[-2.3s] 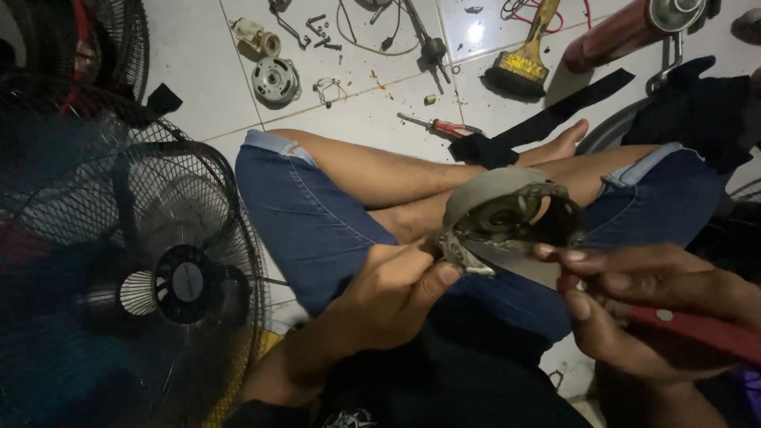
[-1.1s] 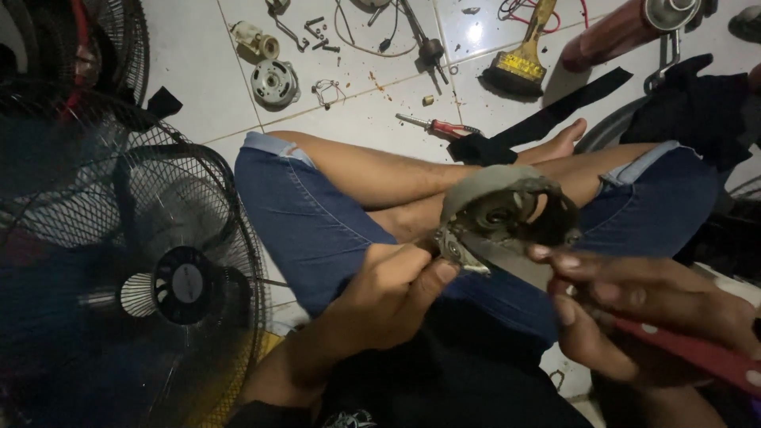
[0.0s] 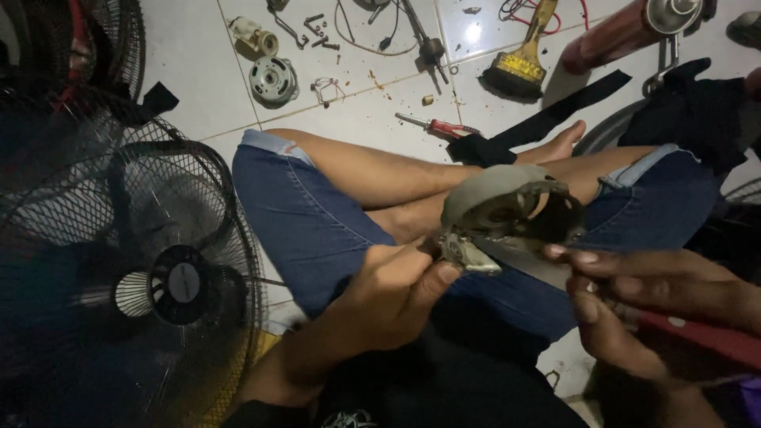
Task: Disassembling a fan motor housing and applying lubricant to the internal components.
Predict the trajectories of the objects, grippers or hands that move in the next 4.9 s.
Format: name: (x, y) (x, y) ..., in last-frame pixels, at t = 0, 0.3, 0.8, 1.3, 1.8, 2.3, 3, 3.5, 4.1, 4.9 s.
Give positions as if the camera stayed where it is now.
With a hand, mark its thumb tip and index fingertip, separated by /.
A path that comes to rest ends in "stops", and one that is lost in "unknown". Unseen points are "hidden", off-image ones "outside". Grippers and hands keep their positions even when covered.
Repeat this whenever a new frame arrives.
red-handled knife: (618, 304) (615, 304) (635, 309) (618, 293) (614, 282) (611, 292) (627, 302) (617, 304) (610, 305) (602, 304)
right hand: (590, 294)/(647, 271) (583, 303)/(641, 282) (604, 311)/(649, 280) (587, 295)/(641, 275) (580, 276)/(645, 260) (579, 287)/(635, 267) (598, 299)/(653, 284) (582, 304)/(640, 281) (573, 298)/(642, 281) (565, 303)/(605, 283)

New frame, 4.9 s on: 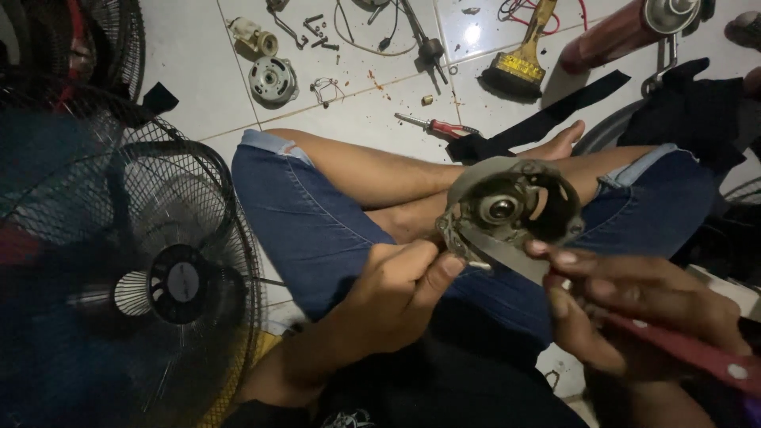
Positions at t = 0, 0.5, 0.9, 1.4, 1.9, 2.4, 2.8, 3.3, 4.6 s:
red-handled knife: (601, 303) (635, 302) (643, 288) (631, 287) (633, 295) (634, 287) (633, 294) (626, 292) (617, 305)
left hand: (454, 261)/(438, 286) (450, 261)/(430, 286) (449, 267)/(450, 271) (452, 269)/(426, 296) (454, 267)/(435, 291) (453, 269)/(430, 290) (453, 265)/(435, 285) (453, 267)/(430, 290) (452, 260)/(434, 285)
right hand: (564, 302)/(604, 282) (605, 297)/(647, 278) (612, 281)/(670, 258) (598, 278)/(648, 254) (610, 298)/(656, 275) (601, 287)/(654, 267) (599, 296)/(646, 266) (593, 287)/(646, 273) (586, 305)/(639, 288)

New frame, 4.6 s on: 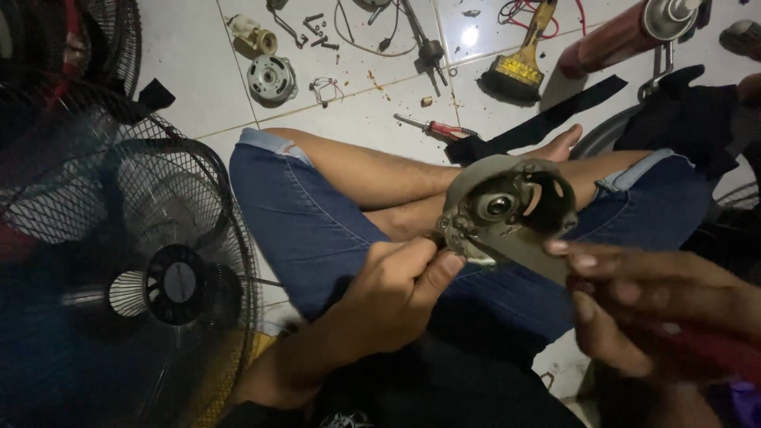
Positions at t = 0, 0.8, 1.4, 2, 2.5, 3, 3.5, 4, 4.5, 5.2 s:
round metal motor housing: (508, 210) (492, 201) (496, 209) (497, 219) (494, 224) (499, 223) (507, 212) (506, 204) (491, 193) (490, 194)
red-handled knife: (618, 306) (511, 311) (581, 348) (621, 316) (612, 311) (620, 301) (610, 293) (605, 291) (622, 278) (615, 273)
left hand: (455, 261)/(436, 285) (442, 257)/(432, 281) (441, 266)/(427, 283) (444, 274)/(440, 282) (445, 277)/(429, 292) (446, 274)/(438, 287) (450, 264)/(452, 272) (450, 257)/(437, 278) (451, 250)/(452, 267) (445, 248)/(451, 266)
right hand: (587, 306)/(640, 288) (531, 373)/(527, 363) (557, 373)/(598, 361) (597, 319)/(635, 289) (579, 298)/(591, 299) (598, 298)/(640, 279) (592, 295)/(648, 277) (572, 290)/(605, 276) (595, 269)/(657, 261) (588, 267)/(654, 259)

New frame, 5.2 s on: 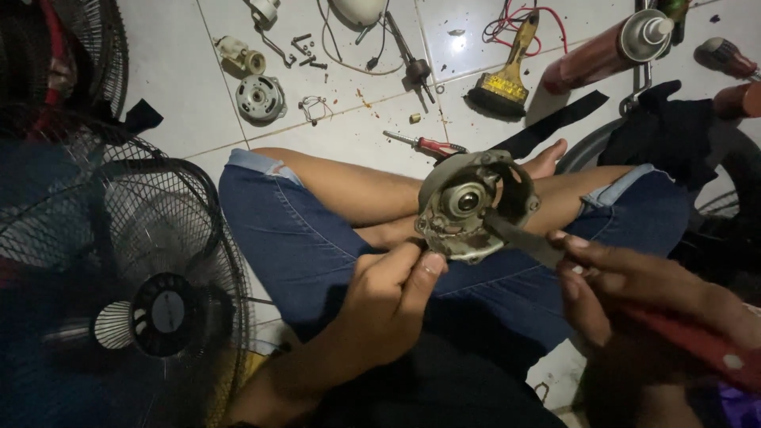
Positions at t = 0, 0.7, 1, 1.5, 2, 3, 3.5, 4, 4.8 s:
round metal motor housing: (476, 207) (475, 209) (471, 204) (463, 202) (468, 207) (451, 188) (417, 166) (423, 165) (436, 172)
red-handled knife: (597, 283) (573, 259) (585, 243) (571, 232) (572, 244) (615, 130) (467, 133) (480, 125) (480, 125)
black cloth strip: (529, 138) (529, 138) (529, 138) (529, 138) (529, 138) (529, 138) (529, 138) (531, 140) (521, 189)
left hand: (433, 262)/(439, 278) (442, 258)/(435, 280) (437, 251)/(433, 276) (435, 248)/(437, 258) (437, 247)/(446, 253) (408, 225)/(428, 252) (378, 202)/(391, 238) (394, 202)/(408, 224) (412, 204)/(405, 230)
right hand: (571, 276)/(632, 269) (553, 262)/(595, 256) (568, 252)/(617, 229) (548, 230)/(601, 208) (555, 245)/(596, 232) (587, 125)/(625, 103) (469, 146)/(475, 133) (467, 171)/(467, 153) (440, 206)/(419, 186)

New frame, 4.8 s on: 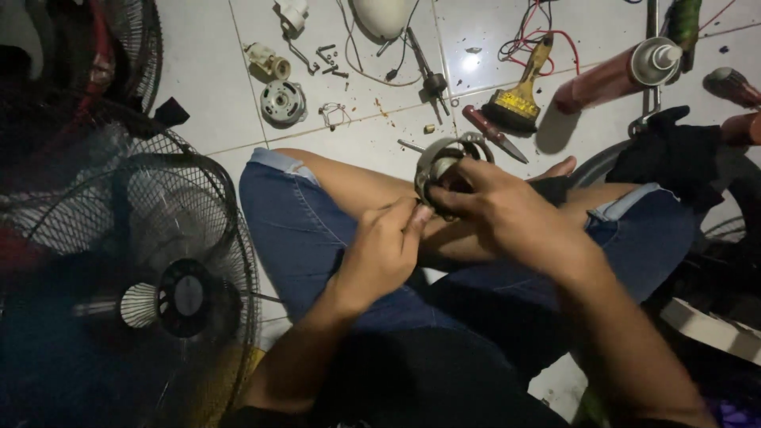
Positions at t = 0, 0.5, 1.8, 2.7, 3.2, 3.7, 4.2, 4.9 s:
round metal motor housing: (452, 175) (451, 174) (446, 171) (452, 163) (448, 168) (449, 163) (467, 175) (464, 181)
black cloth strip: (535, 190) (488, 161) (522, 177) (477, 174) (480, 169) (533, 183) (461, 242) (508, 215)
left hand: (427, 204)/(419, 230) (416, 212)/(411, 222) (414, 211)/(409, 217) (428, 191)/(420, 210) (426, 200)/(418, 212) (419, 200)/(418, 221) (429, 208)/(424, 246) (428, 223)/(424, 237)
right hand: (454, 208)/(434, 188) (495, 195)/(461, 180) (470, 200)/(456, 181) (457, 196)/(428, 179) (451, 227)/(435, 186) (531, 173)/(518, 157) (502, 184)/(449, 170) (460, 225)/(442, 176)

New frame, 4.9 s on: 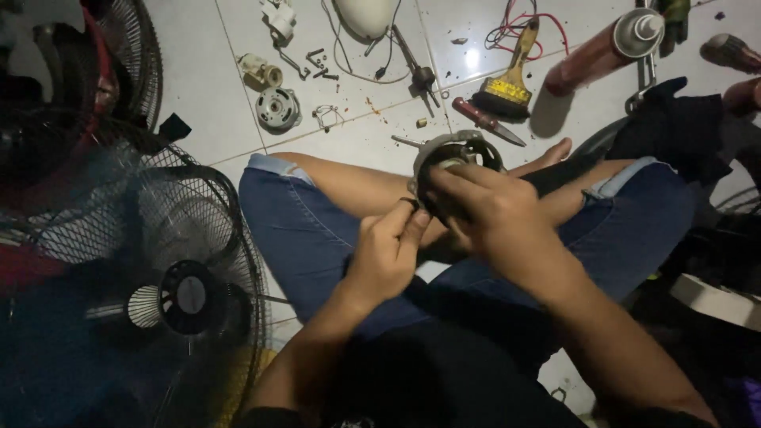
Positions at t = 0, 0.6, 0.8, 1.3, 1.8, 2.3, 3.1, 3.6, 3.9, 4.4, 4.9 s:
round metal motor housing: (455, 174) (454, 186) (454, 180) (451, 180) (450, 178) (447, 180) (461, 204) (459, 191) (458, 199) (467, 207) (424, 206)
black cloth strip: (476, 196) (454, 198) (457, 190) (481, 191) (441, 183) (443, 184) (449, 214) (447, 199) (445, 207) (488, 180) (439, 204)
left hand: (422, 216)/(419, 230) (417, 220)/(416, 227) (415, 212)/(421, 209) (412, 212)/(412, 228) (423, 218)/(416, 237) (427, 211)/(406, 244) (422, 232)/(422, 236) (426, 229)/(419, 234) (424, 231)/(422, 226) (434, 238)/(424, 242) (360, 180)/(401, 140)
right hand: (454, 218)/(433, 170) (462, 230)/(445, 218) (463, 214)/(435, 183) (528, 206)/(531, 184) (433, 205)/(425, 159) (430, 198)/(417, 190) (488, 232)/(451, 224) (444, 230)/(425, 205) (454, 234)/(433, 214) (512, 200)/(512, 181) (439, 213)/(443, 207)

